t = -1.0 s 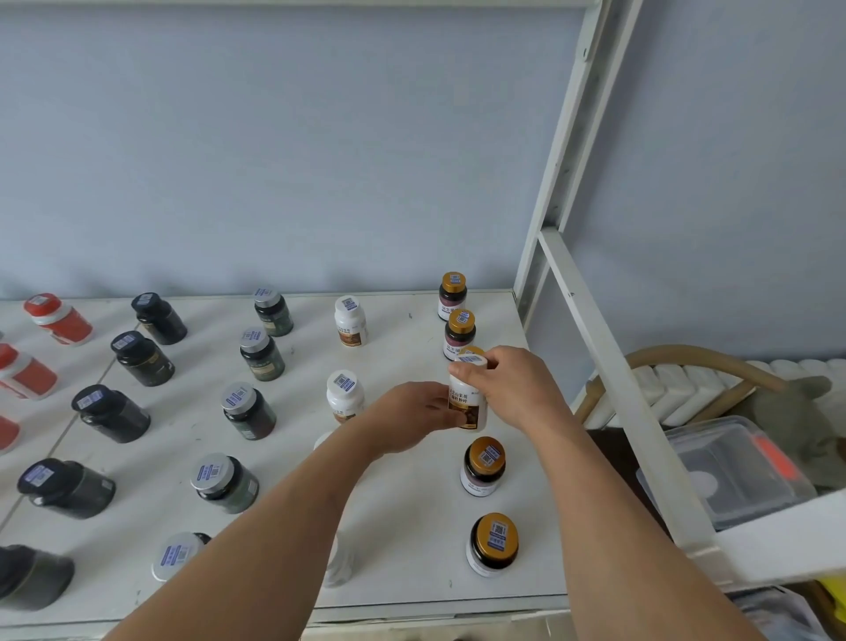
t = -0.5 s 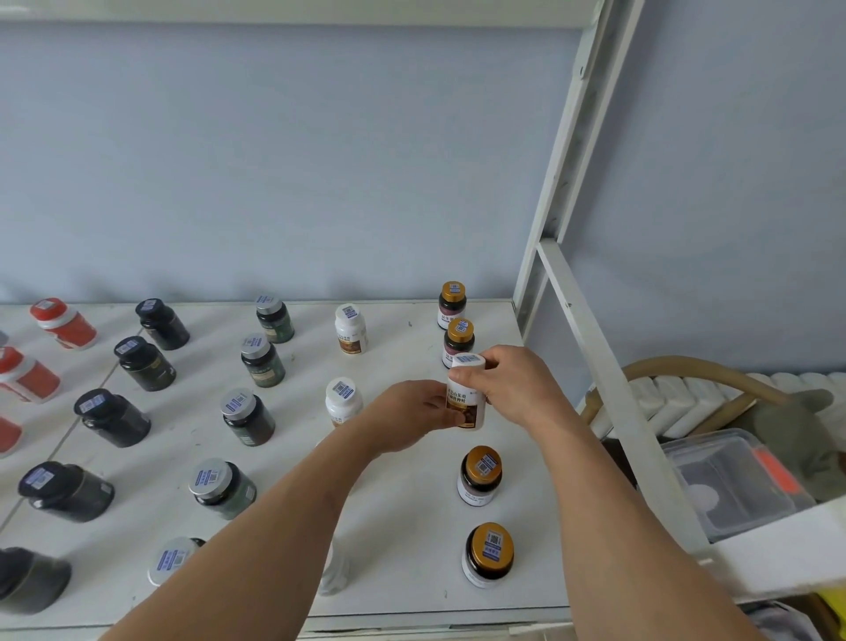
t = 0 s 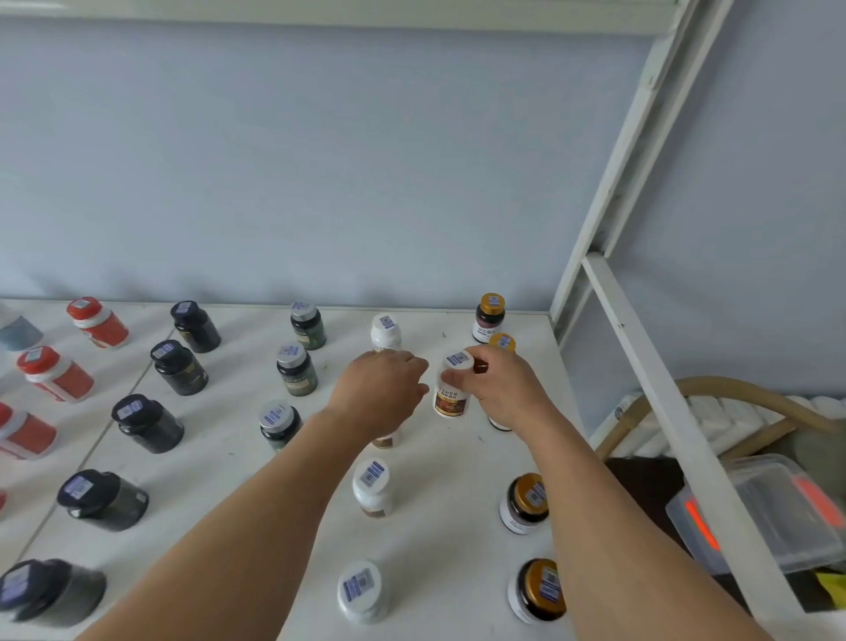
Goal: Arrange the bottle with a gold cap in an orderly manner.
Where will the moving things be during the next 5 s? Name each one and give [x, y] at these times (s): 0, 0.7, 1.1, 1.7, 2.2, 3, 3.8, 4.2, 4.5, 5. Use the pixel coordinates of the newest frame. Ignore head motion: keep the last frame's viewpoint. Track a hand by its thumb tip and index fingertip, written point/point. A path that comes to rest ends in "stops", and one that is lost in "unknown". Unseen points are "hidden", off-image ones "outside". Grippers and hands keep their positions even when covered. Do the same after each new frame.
white bottle with brown label: [453, 385] [396, 373] [393, 375] [381, 369] stops
dark bottle with gold cap: hidden [501, 393] [501, 393] [506, 398] [505, 398] [510, 404] [508, 421] stops
left hand: [429, 378]/[421, 363] [368, 353]/[367, 344] [368, 352]/[365, 345] [478, 398]/[476, 364] [501, 409]/[503, 393] [490, 396]/[491, 368] [474, 376]/[470, 355] [486, 372]/[477, 344] [489, 362]/[489, 349] [489, 364]/[488, 347]
right hand: [445, 370]/[454, 357] [377, 358]/[389, 344] [376, 373]/[389, 349] [496, 400]/[506, 364] [501, 377]/[512, 353] [508, 395]/[514, 368] [495, 354]/[509, 320] [492, 333]/[497, 311] [488, 315]/[496, 302] [491, 318]/[496, 309]

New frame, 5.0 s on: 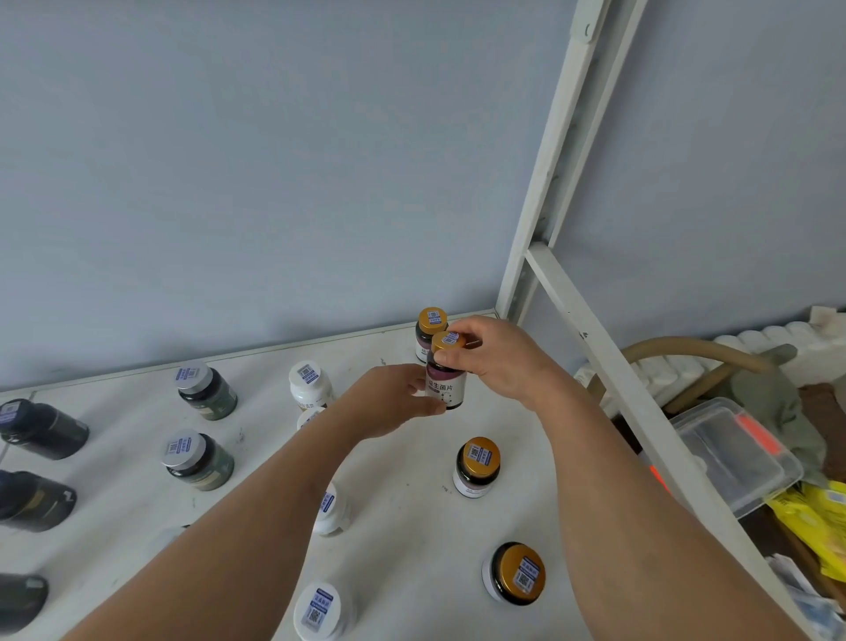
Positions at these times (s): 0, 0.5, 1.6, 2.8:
dark bottle with gold cap: [447, 370] [449, 390] stops
dark bottle with gold cap: [430, 332] [430, 332] [437, 326] [439, 307]
left hand: [442, 402]/[437, 376] [427, 403]/[422, 365] [427, 355]/[413, 317] [438, 326]/[431, 310]
right hand: [436, 351]/[439, 334] [442, 395]/[445, 355] [424, 315]/[430, 295] [425, 278]/[436, 285]

